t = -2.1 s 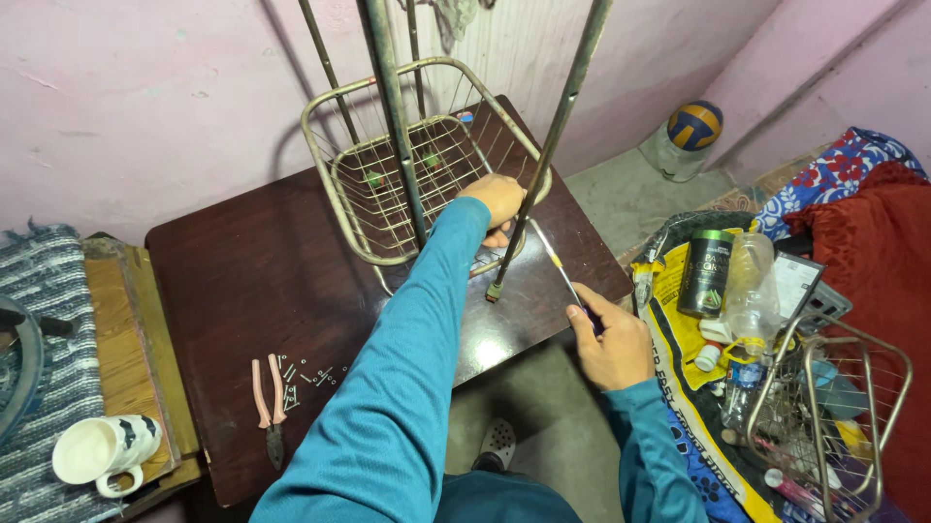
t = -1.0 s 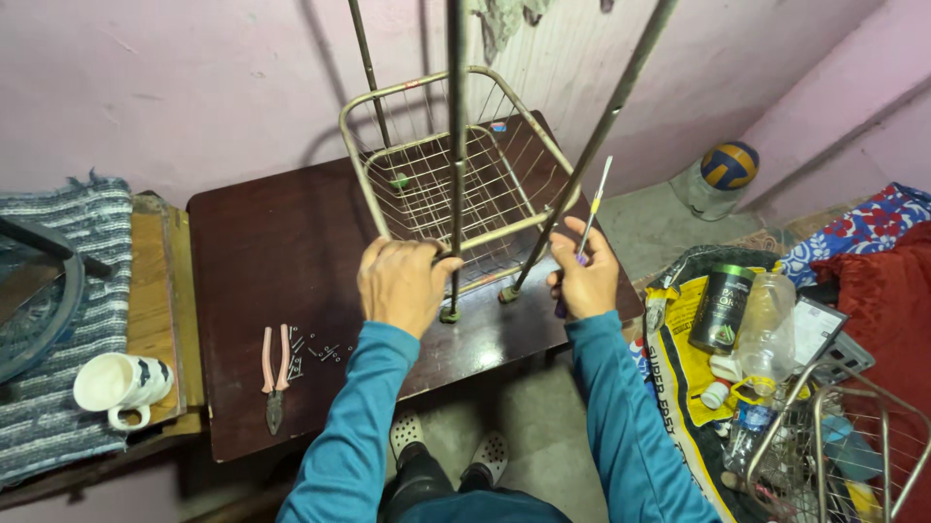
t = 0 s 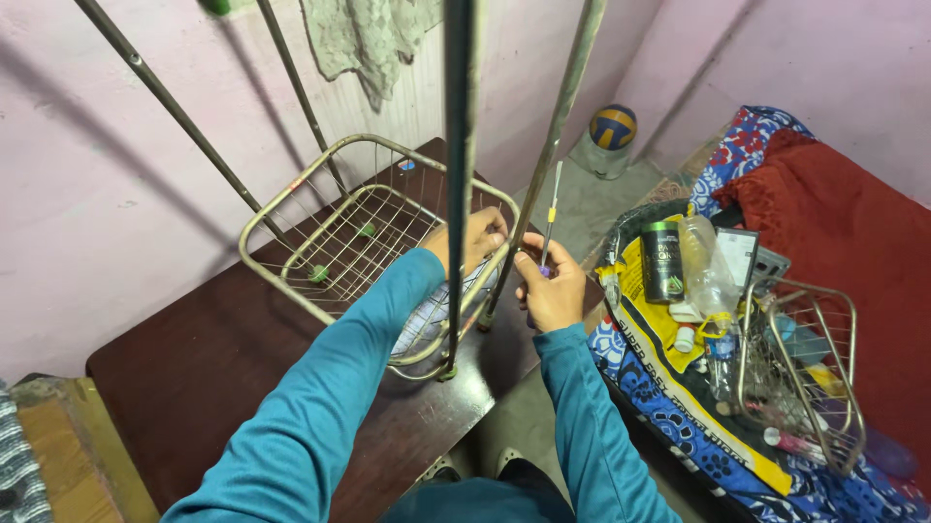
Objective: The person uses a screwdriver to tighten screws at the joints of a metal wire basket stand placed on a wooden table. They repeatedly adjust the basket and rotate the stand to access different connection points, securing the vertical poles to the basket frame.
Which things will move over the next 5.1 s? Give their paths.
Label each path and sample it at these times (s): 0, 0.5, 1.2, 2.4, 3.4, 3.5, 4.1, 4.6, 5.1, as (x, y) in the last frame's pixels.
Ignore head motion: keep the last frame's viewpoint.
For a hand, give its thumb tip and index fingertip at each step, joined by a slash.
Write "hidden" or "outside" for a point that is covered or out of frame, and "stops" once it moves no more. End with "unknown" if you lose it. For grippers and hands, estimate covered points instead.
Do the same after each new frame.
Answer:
screwdriver with purple handle: (548, 235) (551, 236) (554, 238) (550, 236) (550, 237) (550, 237) (556, 241) (527, 299) (444, 397)
left hand: (500, 238)/(500, 233) (500, 240)/(500, 238) (492, 216)/(493, 230) (505, 225)/(502, 230) (504, 214)/(495, 232) (498, 212)/(488, 223) (489, 232)/(490, 220) (414, 261)/(407, 253) (335, 439)/(328, 438)
right hand: (517, 256)/(522, 241) (518, 257)/(524, 241) (521, 259)/(529, 242) (517, 261)/(524, 241) (517, 260)/(523, 244) (517, 260)/(523, 244) (522, 261)/(530, 250) (497, 289)/(493, 309) (424, 404)/(436, 419)

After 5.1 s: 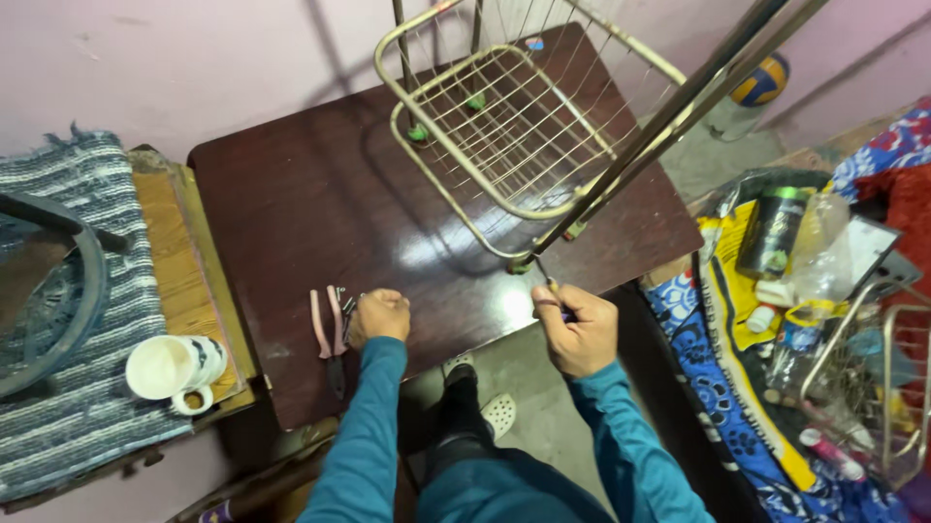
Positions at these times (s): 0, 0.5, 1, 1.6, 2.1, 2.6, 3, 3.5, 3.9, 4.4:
screwdriver with purple handle: (556, 291) (627, 306) (714, 244) (697, 198) (717, 175) (697, 238) (703, 233) (686, 231) (710, 231) (713, 228)
left hand: (405, 298)/(397, 295) (398, 264)/(387, 271) (639, 130)/(636, 125) (662, 166)/(676, 144) (660, 166)/(671, 144) (675, 161)/(678, 138) (671, 162)/(669, 142) (674, 165)/(678, 135) (668, 164)/(676, 128) (668, 162)/(680, 125)
right hand: (535, 290)/(539, 308) (603, 312)/(588, 327) (688, 244)/(660, 242) (668, 196)/(655, 192) (675, 181)/(674, 172) (686, 272)/(695, 248) (698, 268)/(714, 242) (709, 251)/(696, 245) (723, 260)/(722, 246) (725, 257)/(724, 245)

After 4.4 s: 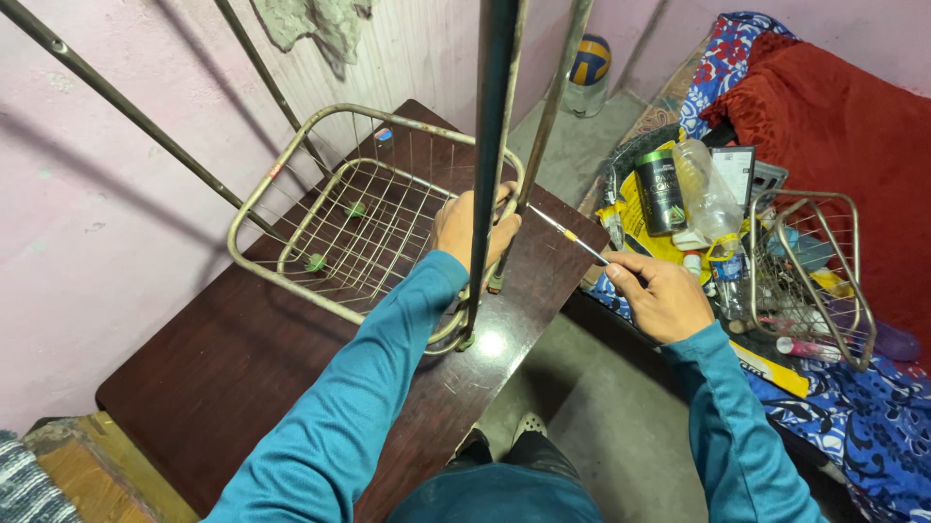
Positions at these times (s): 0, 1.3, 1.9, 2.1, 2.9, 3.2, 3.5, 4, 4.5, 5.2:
left hand: (517, 221)/(512, 184) (523, 227)/(501, 206) (516, 222)/(511, 187) (517, 220)/(511, 187) (517, 223)/(514, 189) (517, 222)/(514, 191) (518, 221)/(514, 190) (518, 220)/(514, 186) (471, 259)/(469, 226) (487, 271)/(471, 287)
right hand: (611, 271)/(608, 258) (611, 267)/(605, 246) (620, 275)/(598, 259) (616, 273)/(592, 259) (616, 272)/(596, 259) (616, 272)/(596, 259) (619, 271)/(598, 260) (619, 271)/(598, 256) (616, 269)/(596, 269) (611, 257)/(597, 243)

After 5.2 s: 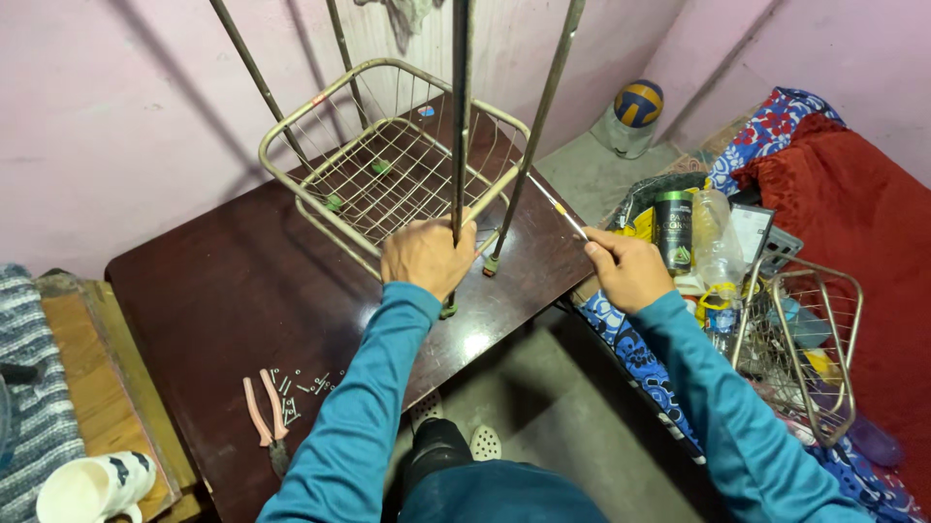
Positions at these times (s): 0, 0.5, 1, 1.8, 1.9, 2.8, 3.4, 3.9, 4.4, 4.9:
metal wire basket stand: (396, 163) (396, 167) (395, 166) (392, 166) (394, 160) (391, 164) (392, 166) (391, 169) (361, 188) (360, 191)
screwdriver with purple handle: (575, 225) (571, 226) (575, 220) (571, 221) (571, 218) (575, 212) (572, 215) (540, 210) (548, 215) (523, 174)
left hand: (473, 224)/(456, 239) (470, 219)/(452, 231) (469, 216)/(451, 235) (470, 217)/(452, 235) (470, 219)/(452, 235) (469, 218)/(453, 232) (469, 217)/(451, 234) (470, 218)/(453, 228) (470, 234)/(470, 212) (442, 140)/(444, 137)
right hand: (589, 246)/(581, 233) (585, 249)/(571, 235) (588, 241)/(585, 235) (582, 238)/(578, 236) (588, 244)/(574, 242) (589, 228)/(575, 220) (592, 238)/(573, 229) (559, 237)/(568, 227) (534, 216)/(536, 243) (474, 175)/(505, 167)

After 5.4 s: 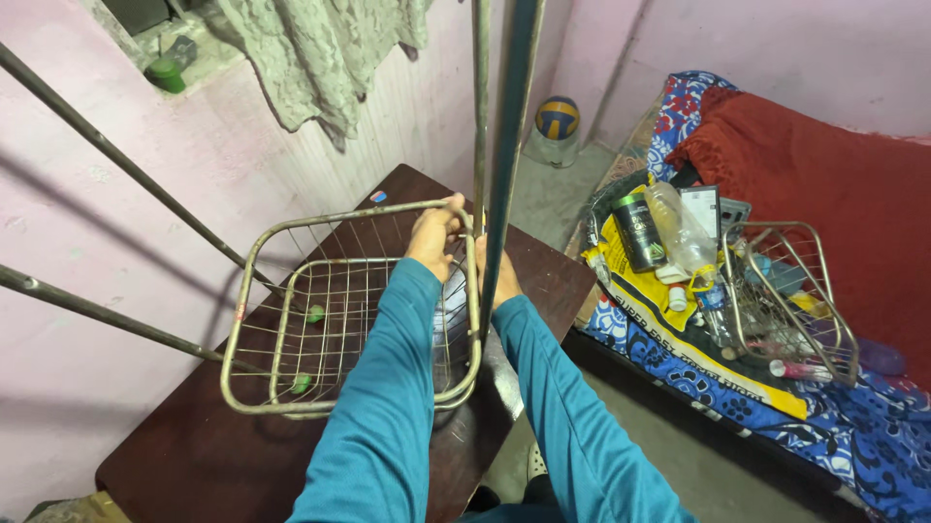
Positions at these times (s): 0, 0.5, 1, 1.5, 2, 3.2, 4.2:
screwdriver with purple handle: (501, 228) (487, 220) (501, 307) (508, 215) (499, 218) (508, 183) (538, 254)
left hand: (460, 202)/(457, 200) (469, 211)/(469, 208) (381, 235)/(376, 232) (200, 359)/(227, 327) (161, 291)/(207, 283) (238, 336)/(200, 300) (317, 244)/(301, 210)
right hand: (481, 239)/(472, 241) (484, 234)/(473, 246) (477, 255)/(486, 249) (470, 244)/(472, 228) (472, 248)/(474, 223) (486, 204)/(486, 208) (514, 266)/(512, 275)

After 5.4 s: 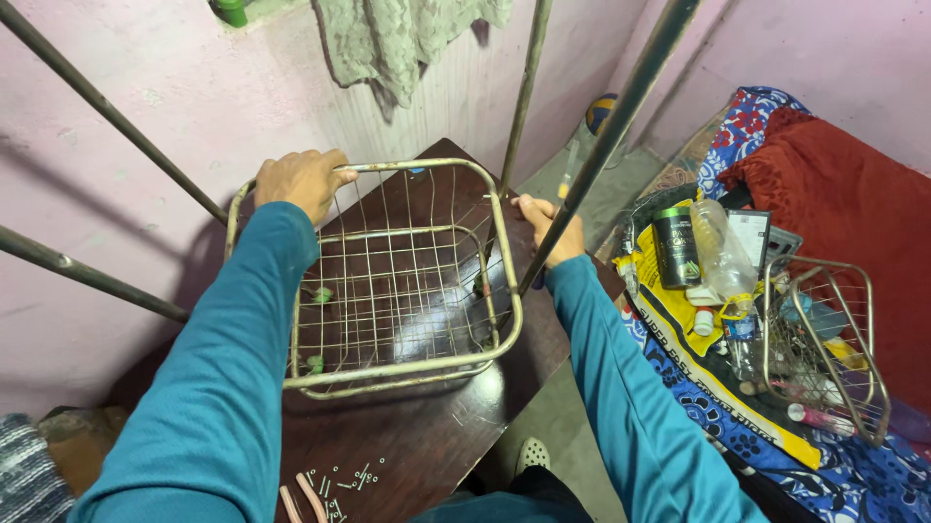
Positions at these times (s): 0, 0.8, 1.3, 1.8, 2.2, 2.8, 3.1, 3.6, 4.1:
metal wire basket stand: (375, 273) (379, 274) (377, 277) (377, 274) (377, 276) (383, 269) (382, 267) (390, 275) (398, 278)
screwdriver with purple handle: (561, 196) (546, 175) (546, 179) (541, 176) (546, 171) (580, 280) (541, 285) (586, 311) (586, 349)
left hand: (356, 170)/(339, 174) (374, 178)/(374, 171) (378, 181)/(372, 176) (417, 175)/(428, 158) (412, 173)/(430, 161) (505, 285)/(503, 278) (510, 289)/(504, 289) (526, 293)/(509, 285) (509, 332)/(501, 317)
right hand: (525, 202)/(517, 210) (516, 196)/(516, 197) (513, 204)/(516, 198) (517, 198)/(518, 200) (515, 197)/(517, 195) (587, 288)/(567, 288) (545, 288)/(531, 303) (593, 326)/(575, 323) (608, 376)/(581, 351)

